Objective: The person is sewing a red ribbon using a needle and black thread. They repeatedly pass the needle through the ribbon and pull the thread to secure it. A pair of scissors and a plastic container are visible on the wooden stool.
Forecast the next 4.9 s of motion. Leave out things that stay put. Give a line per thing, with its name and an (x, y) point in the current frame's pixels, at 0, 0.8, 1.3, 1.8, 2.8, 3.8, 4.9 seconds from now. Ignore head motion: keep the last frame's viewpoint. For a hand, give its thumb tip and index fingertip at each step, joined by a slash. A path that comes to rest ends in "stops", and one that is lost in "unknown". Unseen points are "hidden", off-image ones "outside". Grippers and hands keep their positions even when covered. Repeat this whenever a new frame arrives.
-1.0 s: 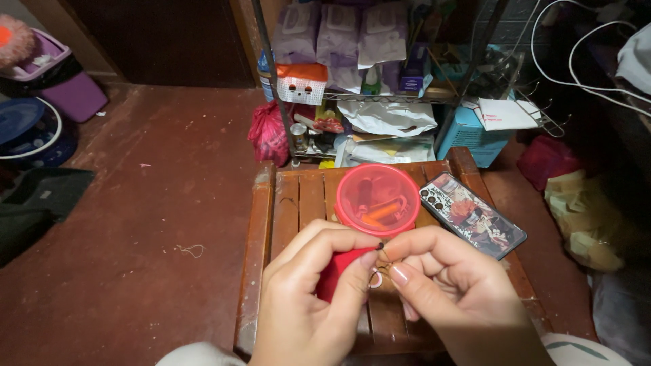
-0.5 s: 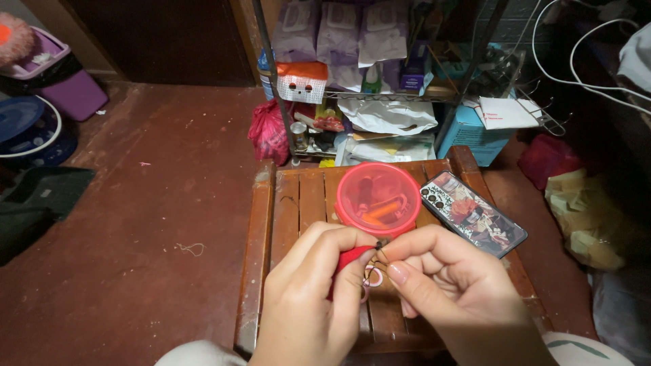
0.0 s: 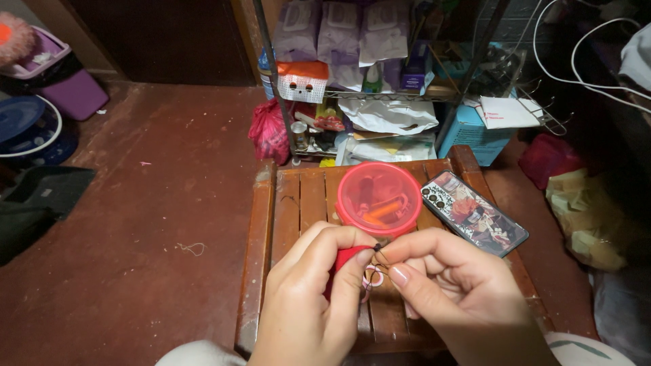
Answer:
red ribbon: (347, 258) (361, 262) (370, 261) (354, 268) (373, 270) (356, 314) (320, 293)
needle with black thread: (384, 259) (384, 261) (392, 249) (391, 237) (393, 234) (446, 186) hidden
left hand: (365, 254)/(366, 242) (358, 269)/(365, 244) (378, 262)/(379, 246) (388, 255)/(391, 250) (391, 269)/(391, 262) (385, 263)/(391, 262) (338, 292)/(344, 299)
right hand: (398, 276)/(392, 258) (396, 276)/(394, 264) (397, 262)/(398, 254) (406, 239)/(388, 240) (399, 240)/(390, 246) (458, 182)/(447, 191) outside/(646, 131)

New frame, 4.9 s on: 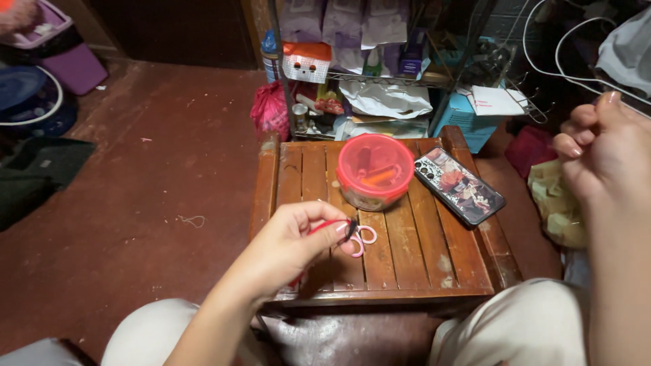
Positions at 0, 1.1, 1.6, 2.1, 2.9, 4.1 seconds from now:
red ribbon: (325, 228) (296, 221) (314, 220) (293, 211) (281, 206) hidden
needle with black thread: hidden (339, 205) (347, 200) (396, 182) (443, 171) (362, 254)
left hand: (341, 226)/(345, 234) (322, 205)/(319, 211) (338, 205)/(330, 211) (315, 194)/(315, 198) (297, 193)/(296, 186) (244, 179)/(252, 160)
right hand: (613, 88)/(601, 107) (352, 209)/(348, 207) (355, 206)/(348, 203) (415, 182)/(406, 181) (456, 167)/(445, 175) (386, 255)/(379, 271)

